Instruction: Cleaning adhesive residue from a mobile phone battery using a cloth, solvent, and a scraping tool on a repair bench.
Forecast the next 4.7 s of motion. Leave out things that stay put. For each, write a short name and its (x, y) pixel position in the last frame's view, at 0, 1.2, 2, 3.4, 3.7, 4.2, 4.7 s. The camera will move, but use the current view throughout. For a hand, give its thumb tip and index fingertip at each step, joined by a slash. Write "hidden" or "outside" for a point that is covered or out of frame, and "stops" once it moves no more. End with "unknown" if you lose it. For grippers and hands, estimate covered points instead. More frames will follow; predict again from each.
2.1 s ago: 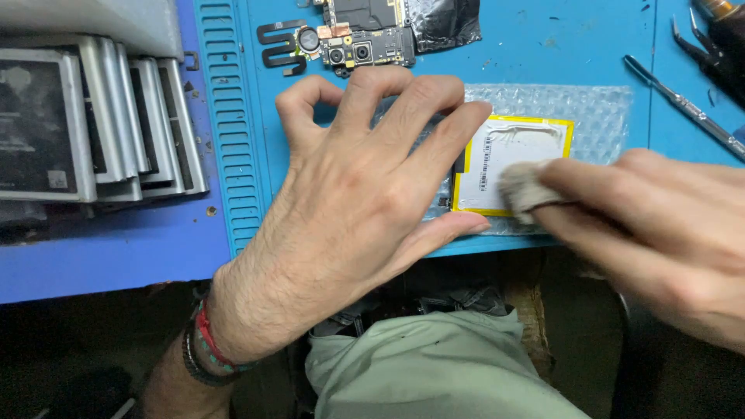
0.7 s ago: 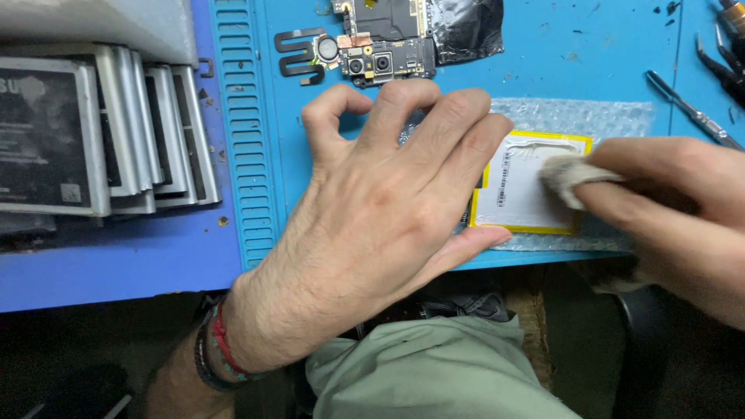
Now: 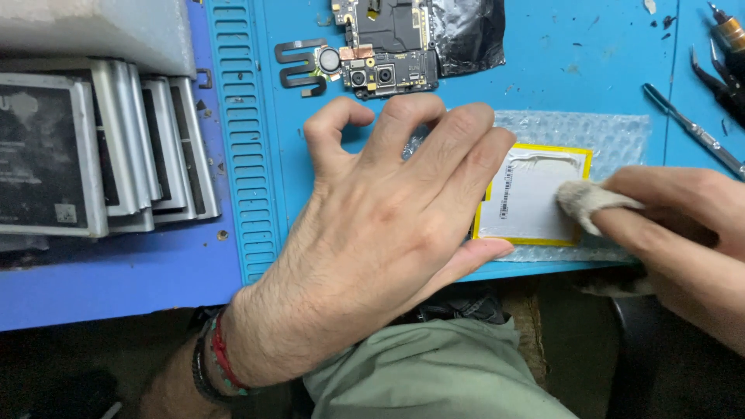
beige cleaning cloth: (587, 203) (603, 179) (600, 195) (579, 178) (595, 179) (596, 169) (579, 174)
right hand: (619, 231)/(585, 205) (604, 194)/(633, 241) (619, 226)/(580, 199) (626, 206)/(587, 178) (599, 190)/(602, 222) (634, 208)/(586, 173) (606, 198)/(555, 188)

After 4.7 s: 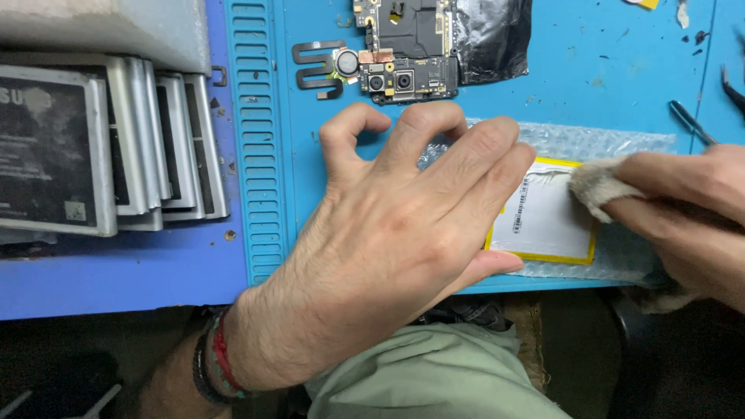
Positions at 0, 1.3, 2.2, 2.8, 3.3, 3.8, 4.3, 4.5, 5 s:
beige cleaning cloth: (598, 186) (594, 182) (584, 189) (564, 181) (573, 177) (542, 191) (551, 190) (533, 182) (530, 181)
left hand: (509, 266)/(513, 157) (507, 268)/(510, 161) (505, 264)/(506, 159) (506, 266)/(508, 159) (506, 265)/(506, 160) (507, 266)/(504, 160) (511, 271)/(510, 165) (510, 269)/(499, 167) (517, 276)/(555, 98)
right hand: (625, 213)/(571, 199) (635, 224)/(597, 184) (602, 214)/(594, 218) (617, 208)/(565, 184) (608, 207)/(579, 188) (601, 243)/(564, 203) (598, 238)/(564, 198) (566, 225)/(546, 189) (562, 238)/(540, 192)

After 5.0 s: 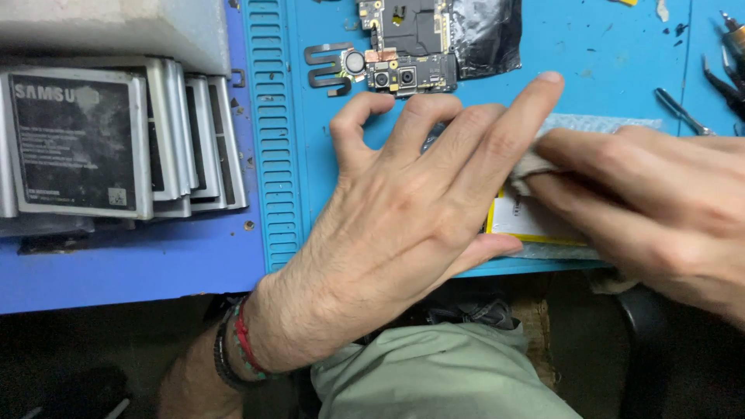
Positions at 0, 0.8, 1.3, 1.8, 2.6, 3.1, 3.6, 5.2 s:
beige cleaning cloth: (527, 168) (545, 158) (536, 178) (526, 175) (583, 166) (598, 165) (705, 277) outside
left hand: (519, 257)/(544, 84) (519, 257)/(545, 74) (519, 251)/(549, 81) (512, 270)/(547, 84) (518, 257)/(556, 86) (513, 256)/(555, 89) (522, 252)/(551, 85) outside/(616, 361)
right hand: (560, 219)/(537, 178) (581, 215)/(555, 170) (584, 214)/(551, 190) (568, 197)/(544, 182) (624, 202)/(588, 174) (624, 208)/(593, 171) (719, 365)/(660, 290) outside

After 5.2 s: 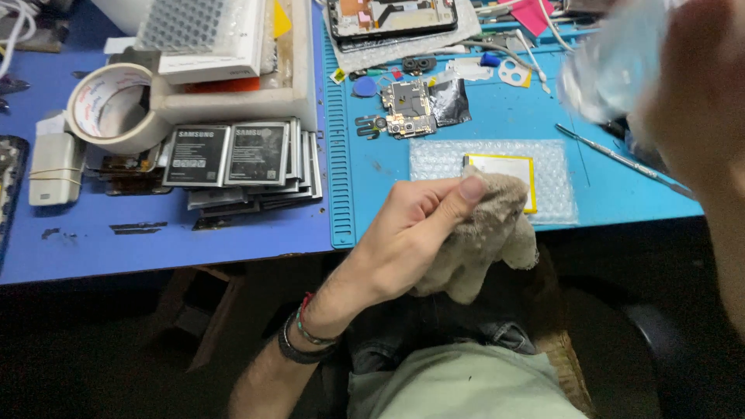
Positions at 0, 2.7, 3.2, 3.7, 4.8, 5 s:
beige cleaning cloth: (487, 236) (506, 210) (514, 230) (488, 225) (586, 170) (598, 163)
left hand: (476, 183)/(505, 213) (505, 212)/(469, 246) (514, 224)/(471, 252) (489, 193)/(457, 229) (537, 226)/(521, 208) (498, 229)/(465, 143)

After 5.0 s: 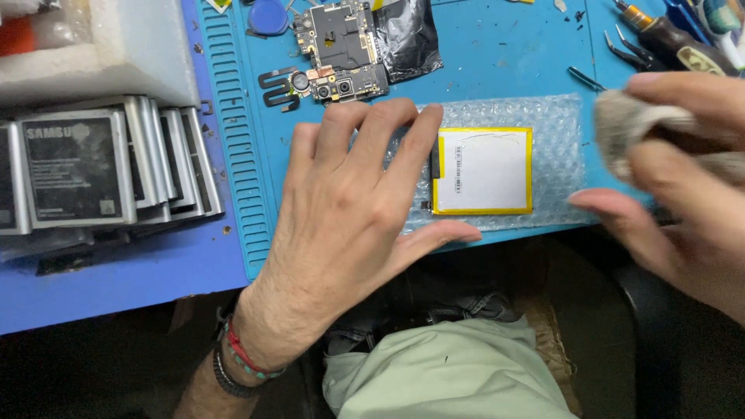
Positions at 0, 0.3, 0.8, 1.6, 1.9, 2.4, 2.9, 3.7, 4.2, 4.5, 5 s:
beige cleaning cloth: (634, 130) (557, 163) (504, 169) (506, 167) (505, 163) (483, 158) (514, 170) (494, 161) (486, 157) (470, 161) (474, 156)
left hand: (480, 238)/(430, 113) (479, 227)/(438, 118) (474, 228)/(442, 120) (475, 233)/(443, 118) (477, 233)/(443, 118) (474, 231)/(438, 120) (481, 232)/(419, 127) stops
right hand: (585, 193)/(622, 152) (597, 180)/(567, 181) (533, 189)/(513, 172) (543, 188)/(521, 157) (544, 186)/(519, 157) (523, 157)/(492, 172) (550, 185)/(508, 171) (538, 176)/(494, 158) (521, 186)/(490, 163) (502, 183)/(493, 171) (510, 181)/(493, 166)

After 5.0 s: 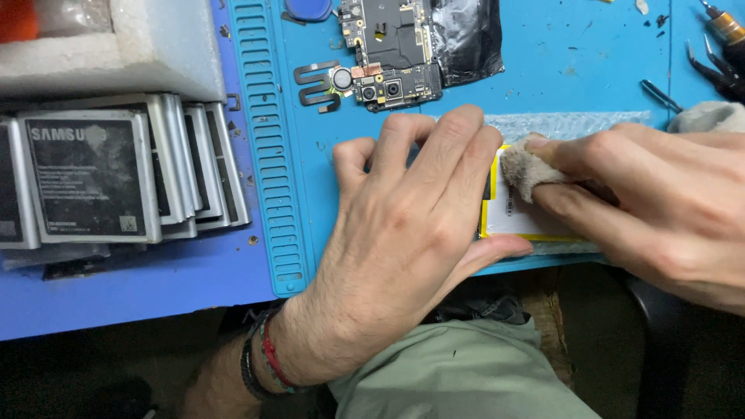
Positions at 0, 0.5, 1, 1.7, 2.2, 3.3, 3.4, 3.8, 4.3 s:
beige cleaning cloth: (527, 170) (526, 172) (530, 177) (530, 178) (533, 173) (548, 180) (524, 173) (574, 174) (580, 174)
left hand: (529, 260)/(484, 144) (529, 262)/(485, 143) (533, 262)/(492, 141) (532, 264)/(490, 145) (534, 261)/(495, 143) (540, 258)/(493, 141) (547, 258)/(500, 140) stops
right hand: (569, 203)/(548, 182) (563, 200)/(551, 180) (568, 202)/(552, 186) (574, 202)/(555, 184) (578, 202)/(556, 179) (592, 205)/(568, 189) (560, 189)/(551, 186) (639, 194)/(590, 185) (616, 208)/(591, 187)

